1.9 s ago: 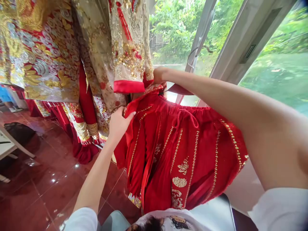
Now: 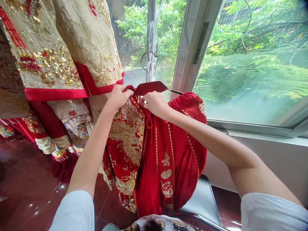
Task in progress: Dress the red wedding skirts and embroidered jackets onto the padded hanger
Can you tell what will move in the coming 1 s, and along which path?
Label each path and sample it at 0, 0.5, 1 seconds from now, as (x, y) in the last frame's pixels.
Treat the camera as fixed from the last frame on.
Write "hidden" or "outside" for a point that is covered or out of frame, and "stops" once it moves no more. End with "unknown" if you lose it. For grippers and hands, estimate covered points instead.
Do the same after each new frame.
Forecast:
red skirt with gold embroidery: (152, 148) (151, 144) (149, 141)

